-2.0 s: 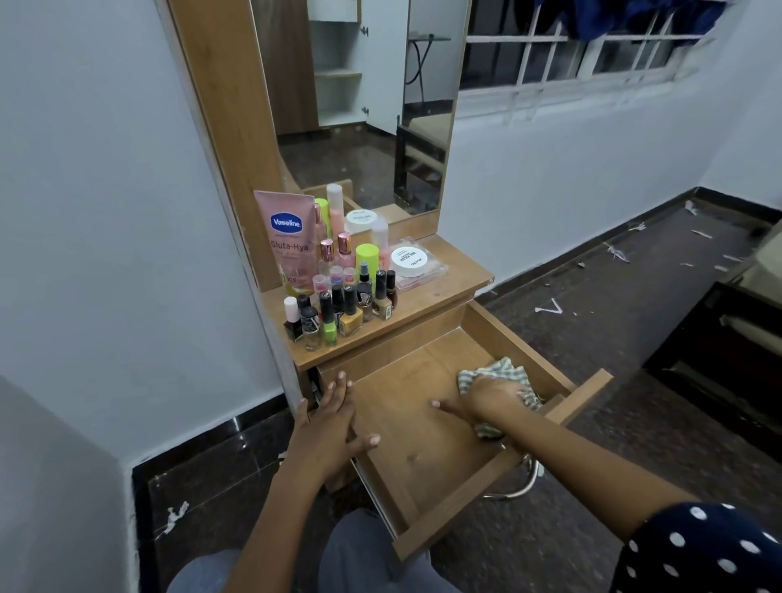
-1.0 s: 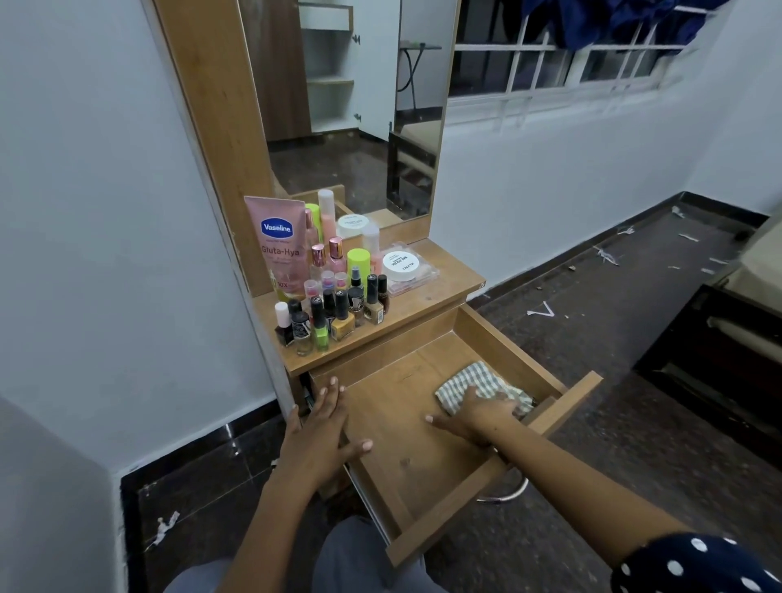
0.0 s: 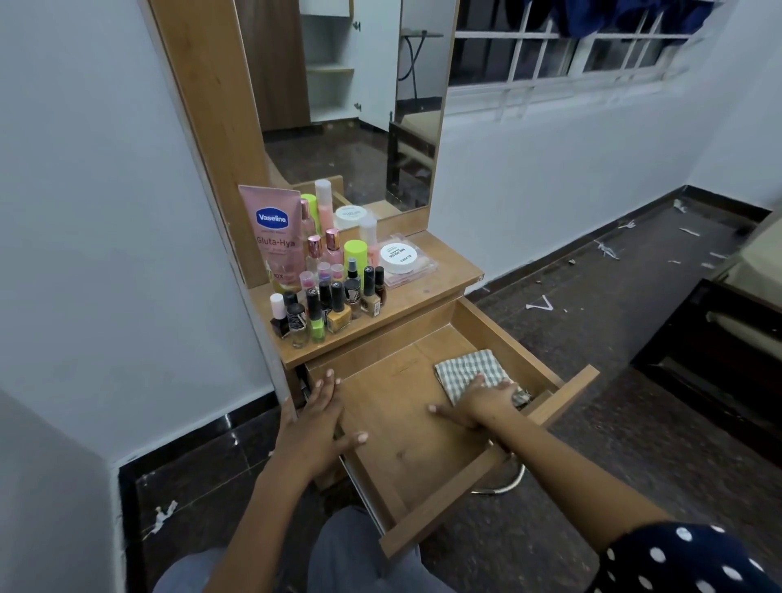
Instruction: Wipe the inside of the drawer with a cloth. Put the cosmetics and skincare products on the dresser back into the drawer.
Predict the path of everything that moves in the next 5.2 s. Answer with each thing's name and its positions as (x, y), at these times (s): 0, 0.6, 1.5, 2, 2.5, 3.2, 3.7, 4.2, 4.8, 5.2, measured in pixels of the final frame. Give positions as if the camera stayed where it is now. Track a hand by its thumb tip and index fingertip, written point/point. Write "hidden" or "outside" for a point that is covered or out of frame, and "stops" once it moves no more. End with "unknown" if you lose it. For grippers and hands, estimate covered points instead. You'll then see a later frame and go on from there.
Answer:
green checkered cloth: (474, 373) (476, 377) (482, 378) (521, 262) (436, 235) (440, 246) stops
clear nail polish with black cap: (298, 326) (298, 326) (298, 326) (298, 326) (298, 326) (298, 326) (298, 326) (302, 324) (327, 357) (363, 371)
left hand: (366, 427)/(339, 372) (365, 427)/(337, 371) (366, 426)/(339, 370) (439, 339)/(423, 294) (442, 335)/(418, 293) (393, 373)/(387, 346) (291, 371)/(290, 358) (301, 340)/(291, 306) (329, 364)/(323, 343) (316, 387)/(307, 367)
right hand: (430, 405)/(486, 371) (436, 416)/(489, 383) (486, 376)/(492, 390) (525, 250)/(533, 268) (437, 247)/(431, 246) (420, 340)/(411, 327) (336, 349)/(328, 333) (346, 358)/(343, 340) (326, 378)/(331, 346) (350, 385)/(351, 373)

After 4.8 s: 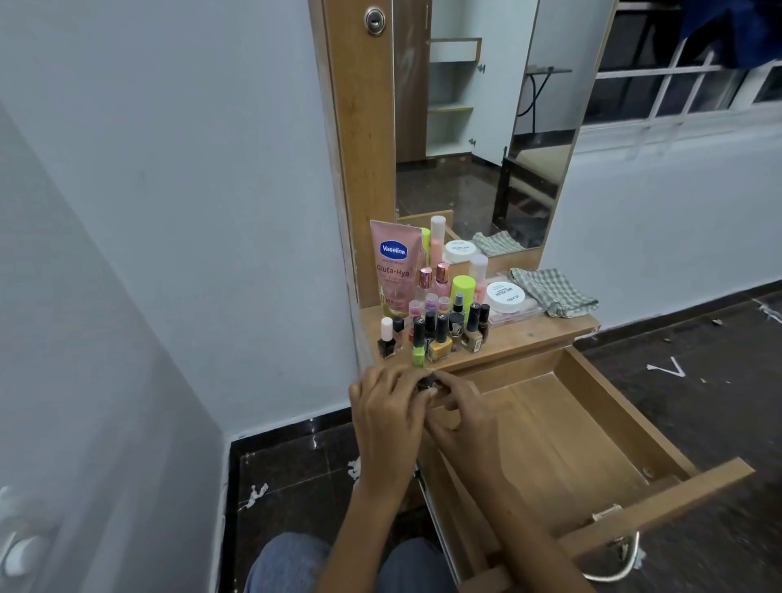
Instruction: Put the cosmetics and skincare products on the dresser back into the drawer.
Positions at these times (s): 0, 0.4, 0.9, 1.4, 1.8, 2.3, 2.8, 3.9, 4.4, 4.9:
clear nail polish with black cap: (426, 384) (457, 404) (432, 407) stops
green nail polish: (418, 346) (418, 346) (418, 346) (421, 359) (423, 370) (453, 390) (437, 406) stops
dark nail polish with white cap: (386, 337) (386, 337) (386, 337) (386, 337) (386, 337) (386, 337) (386, 337) (407, 363) (468, 380) (453, 401)
left hand: (429, 392)/(426, 370) (412, 411)/(406, 390) (399, 407)/(399, 388) (421, 342)/(417, 308) (419, 366)/(418, 350) (408, 382)/(401, 363) (398, 390)/(390, 374) (415, 375)/(403, 364) (434, 412)/(426, 386) (430, 418)/(422, 392)
right hand: (423, 404)/(432, 374) (441, 416)/(444, 404) (432, 415)/(434, 405) (448, 381)/(450, 369) (423, 386)/(435, 364) (449, 401)/(454, 387) (445, 414)/(446, 398) (440, 377)/(445, 368) (470, 372)/(471, 374) (459, 401)/(460, 397)

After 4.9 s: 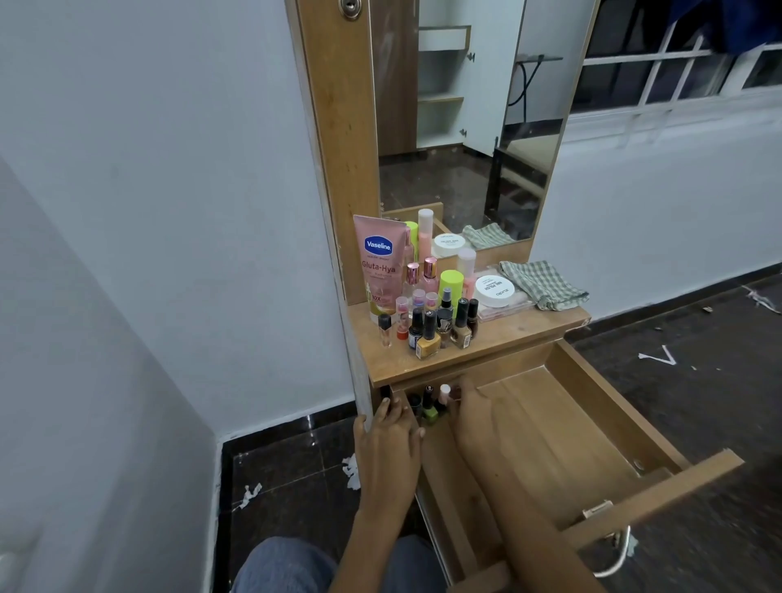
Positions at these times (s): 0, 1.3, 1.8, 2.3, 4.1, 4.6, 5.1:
yellow nail polish: (428, 340) (487, 372) (459, 399) stops
dark blue nail polish: (415, 331) (415, 331) (415, 331) (415, 331) (425, 423) (422, 416) (422, 416)
left hand: (419, 418)/(411, 391) (435, 367)/(434, 339) (409, 386)/(413, 366) (410, 393)/(413, 374) (427, 456)/(419, 413) (428, 451)/(417, 426) (427, 448)/(416, 421)
right hand: (449, 398)/(450, 394) (471, 374)/(484, 366) (468, 405)/(467, 398) (459, 406)/(460, 402) (434, 432)/(433, 430) (464, 386)/(459, 375) (430, 342)/(446, 321)

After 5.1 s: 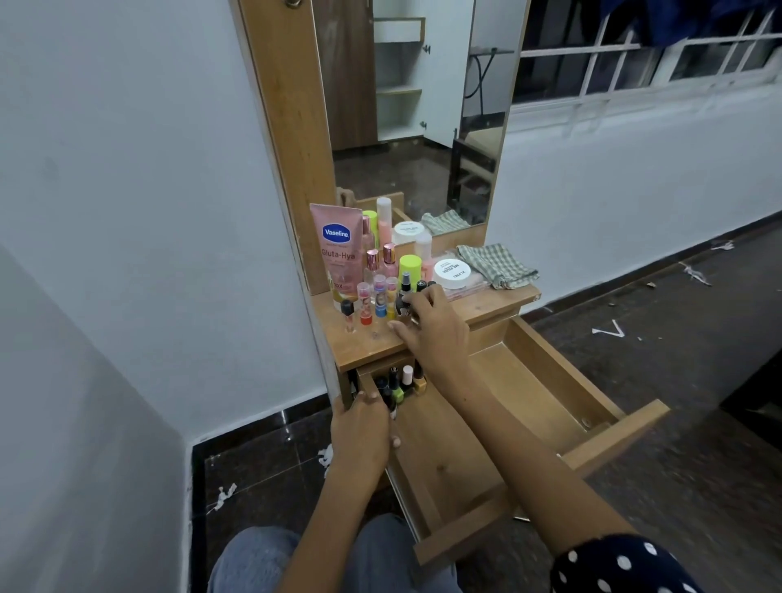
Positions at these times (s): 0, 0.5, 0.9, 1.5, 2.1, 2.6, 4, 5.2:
grey glitter nail polish: (406, 307) (433, 364) (407, 399) stops
beige nail polish: (421, 309) (421, 309) (421, 309) (421, 309) (430, 325) (426, 393) (416, 399) (416, 399)
dark brown nail polish: (430, 301) (430, 301) (430, 301) (430, 301) (430, 301) (430, 301) (447, 356) (428, 398)
left hand: (394, 425)/(383, 402) (396, 429)/(380, 392) (396, 432)/(388, 411) (396, 427)/(381, 398) (396, 427)/(378, 397) (396, 429)/(377, 395) (397, 430)/(380, 403) (396, 429)/(374, 389)
right hand: (392, 325)/(406, 304) (418, 383)/(423, 363) (412, 403)/(410, 388) (420, 321)/(434, 311) (422, 331)/(437, 326) (422, 399)/(429, 400) (438, 363)/(452, 359) (410, 362)/(407, 351)

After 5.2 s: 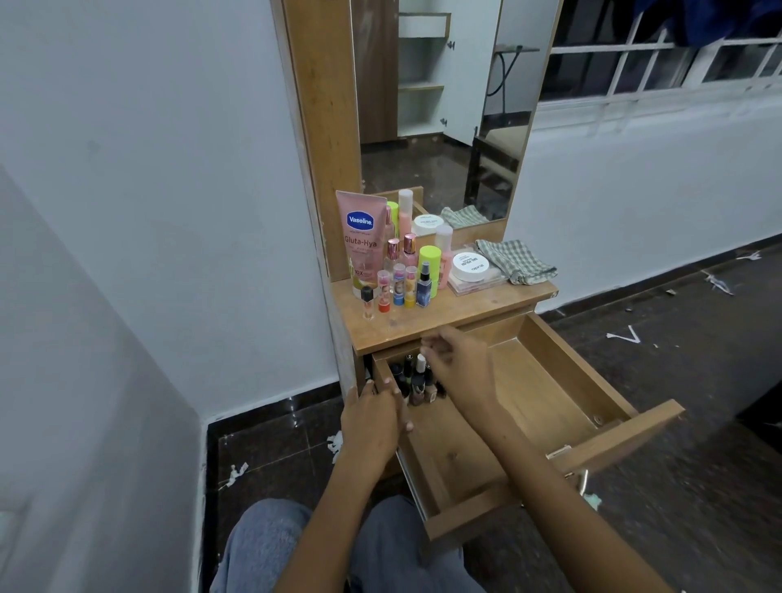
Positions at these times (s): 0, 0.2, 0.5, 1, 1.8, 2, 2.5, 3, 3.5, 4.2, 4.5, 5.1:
small vial with black cap: (368, 302) (368, 302) (369, 298) (424, 372) (416, 392) (414, 402) stops
pink lip gloss with red base: (384, 291) (384, 291) (384, 291) (384, 291) (384, 291) (384, 291) (389, 286) (442, 388) (428, 402) stops
pink lip gloss with yellow base: (411, 286) (411, 286) (411, 286) (411, 286) (411, 286) (411, 286) (411, 286) (411, 286) (411, 286) (411, 286) (411, 275) (454, 382)
right hand: (427, 349)/(424, 338) (385, 316)/(382, 298) (369, 315)/(371, 299) (430, 375)/(419, 359) (428, 371)/(421, 361) (416, 315)/(411, 296) (393, 297)/(392, 290) (447, 382)/(442, 372) (434, 394)/(425, 385) (415, 296)/(418, 267) (411, 286)/(416, 270) (453, 388)/(455, 377)

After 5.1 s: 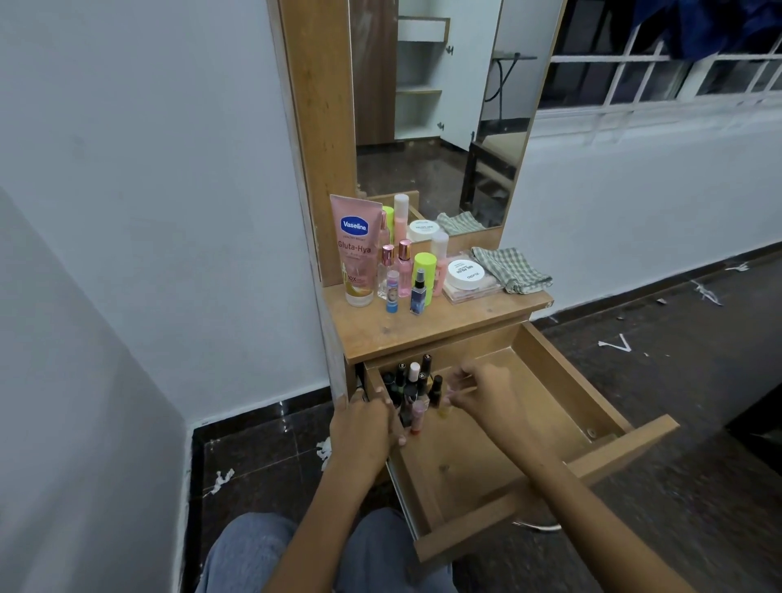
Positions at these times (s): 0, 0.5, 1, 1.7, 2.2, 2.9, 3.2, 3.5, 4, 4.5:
pink lip gloss with yellow base: (447, 396) (433, 408) stops
purple lip gloss with blue base: (392, 291) (392, 291) (392, 291) (392, 291) (392, 291) (425, 354) (459, 393) (446, 404) stops
right hand: (446, 400)/(448, 389) (434, 414)/(432, 403) (436, 407)/(430, 395) (433, 412)/(430, 403) (405, 323)/(398, 298) (426, 355)/(428, 340) (459, 399)/(461, 390) (448, 400)/(444, 394) (452, 406)/(445, 393) (414, 298)/(435, 290)

